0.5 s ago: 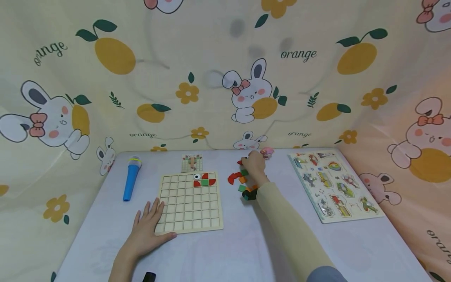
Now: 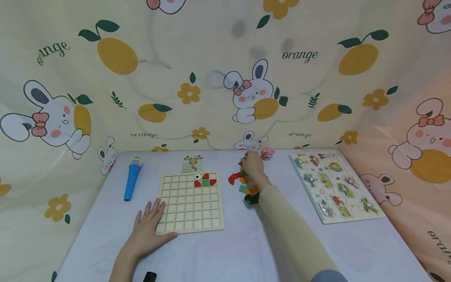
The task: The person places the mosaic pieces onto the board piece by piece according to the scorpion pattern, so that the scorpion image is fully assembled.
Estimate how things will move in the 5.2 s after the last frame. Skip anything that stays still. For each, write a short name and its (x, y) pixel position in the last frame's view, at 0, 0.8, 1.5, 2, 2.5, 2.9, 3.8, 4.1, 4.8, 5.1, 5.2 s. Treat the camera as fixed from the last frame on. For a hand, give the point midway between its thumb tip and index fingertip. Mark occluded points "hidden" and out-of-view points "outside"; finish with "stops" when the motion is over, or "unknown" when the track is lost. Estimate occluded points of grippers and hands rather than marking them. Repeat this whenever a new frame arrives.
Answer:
white eye mosaic tile: hidden (195, 170) (186, 176) stops
right hand: (247, 158) (199, 174) (187, 177) (186, 177) (185, 177) (199, 172) (272, 175) stops

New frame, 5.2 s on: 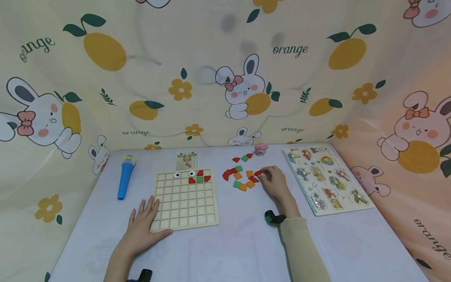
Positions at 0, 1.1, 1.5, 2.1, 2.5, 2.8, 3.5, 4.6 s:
red quarter-circle mosaic tile: (258, 173) (197, 175) (179, 182) stops
right hand: (263, 173) (201, 176) (184, 180) (183, 180) (182, 181) (182, 181) (185, 178) (250, 169)

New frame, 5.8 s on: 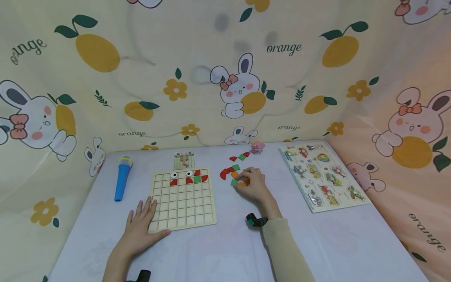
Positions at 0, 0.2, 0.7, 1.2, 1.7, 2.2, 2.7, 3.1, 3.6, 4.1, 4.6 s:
green square mosaic tile: (235, 183) (235, 183) (234, 180) (233, 178) (221, 176) (185, 179) (169, 182) (166, 183) stops
right hand: (239, 183) (240, 182) (239, 180) (238, 178) (224, 177) (190, 179) (173, 183) stops

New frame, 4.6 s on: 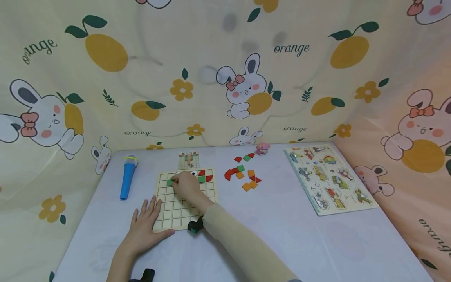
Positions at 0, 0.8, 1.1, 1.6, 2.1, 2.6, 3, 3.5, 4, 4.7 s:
red quarter-circle mosaic tile: (237, 160) (237, 160) (237, 160) (237, 159) (237, 161) (237, 160) (236, 160) (221, 158) (185, 169) (171, 174)
right hand: (175, 181) (225, 167) (243, 162) (243, 160) (243, 162) (240, 161) (239, 161) (223, 160) (188, 170) (175, 175)

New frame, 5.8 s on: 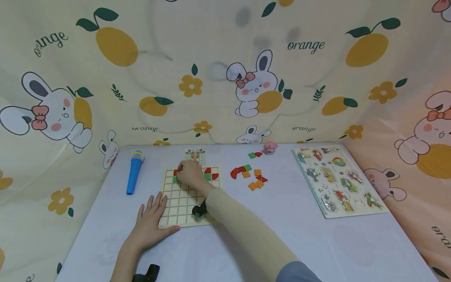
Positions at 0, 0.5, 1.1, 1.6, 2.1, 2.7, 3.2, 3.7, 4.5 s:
right hand: (182, 171) (179, 171) (180, 171) (182, 170) (181, 169) (236, 165) (266, 176) (243, 172) (235, 171)

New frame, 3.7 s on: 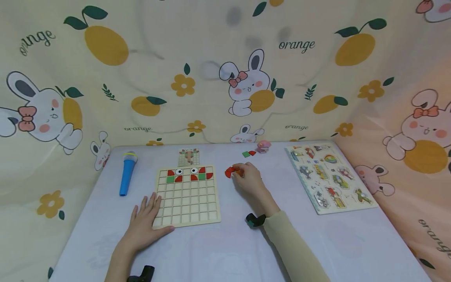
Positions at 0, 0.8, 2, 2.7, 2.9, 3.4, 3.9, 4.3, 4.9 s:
red quarter-circle mosaic tile: (232, 169) (226, 168) (163, 178) stops
right hand: (238, 171) (230, 170) (167, 179) (168, 179) (169, 179) (167, 178) (188, 170) (230, 167) (259, 168)

